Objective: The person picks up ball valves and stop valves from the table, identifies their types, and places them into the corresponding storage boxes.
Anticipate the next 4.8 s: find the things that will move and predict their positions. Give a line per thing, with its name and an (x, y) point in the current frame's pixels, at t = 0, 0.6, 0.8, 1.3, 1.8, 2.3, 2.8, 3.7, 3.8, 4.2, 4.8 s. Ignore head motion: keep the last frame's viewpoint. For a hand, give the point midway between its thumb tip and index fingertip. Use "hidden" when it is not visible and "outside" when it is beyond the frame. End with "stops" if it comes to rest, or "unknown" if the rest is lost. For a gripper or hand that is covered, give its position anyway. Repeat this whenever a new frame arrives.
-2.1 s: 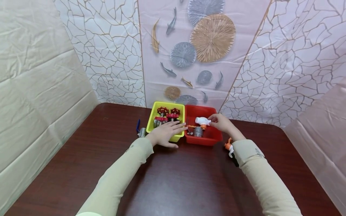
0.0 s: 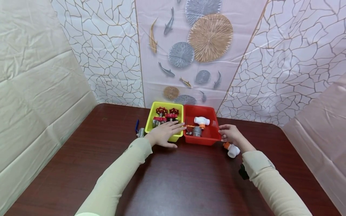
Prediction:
left hand: (185, 137) (185, 137) (185, 136) (187, 135) (186, 135) (179, 140) (175, 144) (162, 147) (160, 146) (152, 142) (148, 135)

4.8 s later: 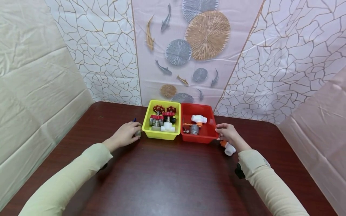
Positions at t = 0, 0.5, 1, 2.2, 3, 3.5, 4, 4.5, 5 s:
metal ball valve with blue lever: (138, 131) (138, 132) (138, 131) (136, 129) (132, 125) (133, 121) (141, 112) (156, 109) (170, 111)
left hand: (145, 134) (147, 134) (147, 133) (145, 133) (141, 127) (142, 124) (150, 116) (165, 113) (178, 114)

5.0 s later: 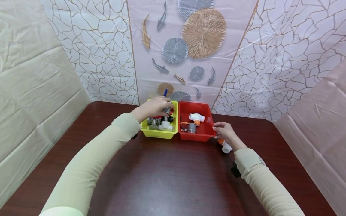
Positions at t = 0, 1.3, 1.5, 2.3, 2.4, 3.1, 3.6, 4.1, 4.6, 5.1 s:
metal ball valve with blue lever: (167, 109) (192, 123) (193, 124) (198, 125) (199, 126) (201, 127) (202, 128) (202, 128) (203, 127) (203, 125)
left hand: (175, 113) (199, 128) (201, 129) (206, 128) stops

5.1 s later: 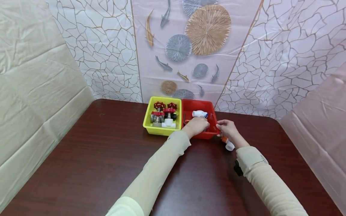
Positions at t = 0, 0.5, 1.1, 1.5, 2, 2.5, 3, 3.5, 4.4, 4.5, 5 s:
left hand: (209, 129) (208, 129) (204, 124) (198, 122) (191, 117) (187, 120) (183, 127) (184, 130) stops
right hand: (219, 124) (219, 124) (220, 124) (220, 124) (221, 124) (225, 125) (227, 132) (229, 140) (229, 142) (230, 142) (231, 140)

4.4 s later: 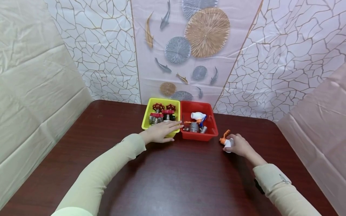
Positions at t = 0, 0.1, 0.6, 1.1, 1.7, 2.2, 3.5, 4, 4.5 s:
white plastic valve with orange handle: (228, 142) (228, 142) (229, 140) (232, 136) (231, 126) (216, 116) (195, 111) (190, 113) (189, 116)
right hand: (228, 144) (228, 144) (230, 141) (232, 137) (232, 127) (217, 117) (196, 112) (191, 114) (190, 117)

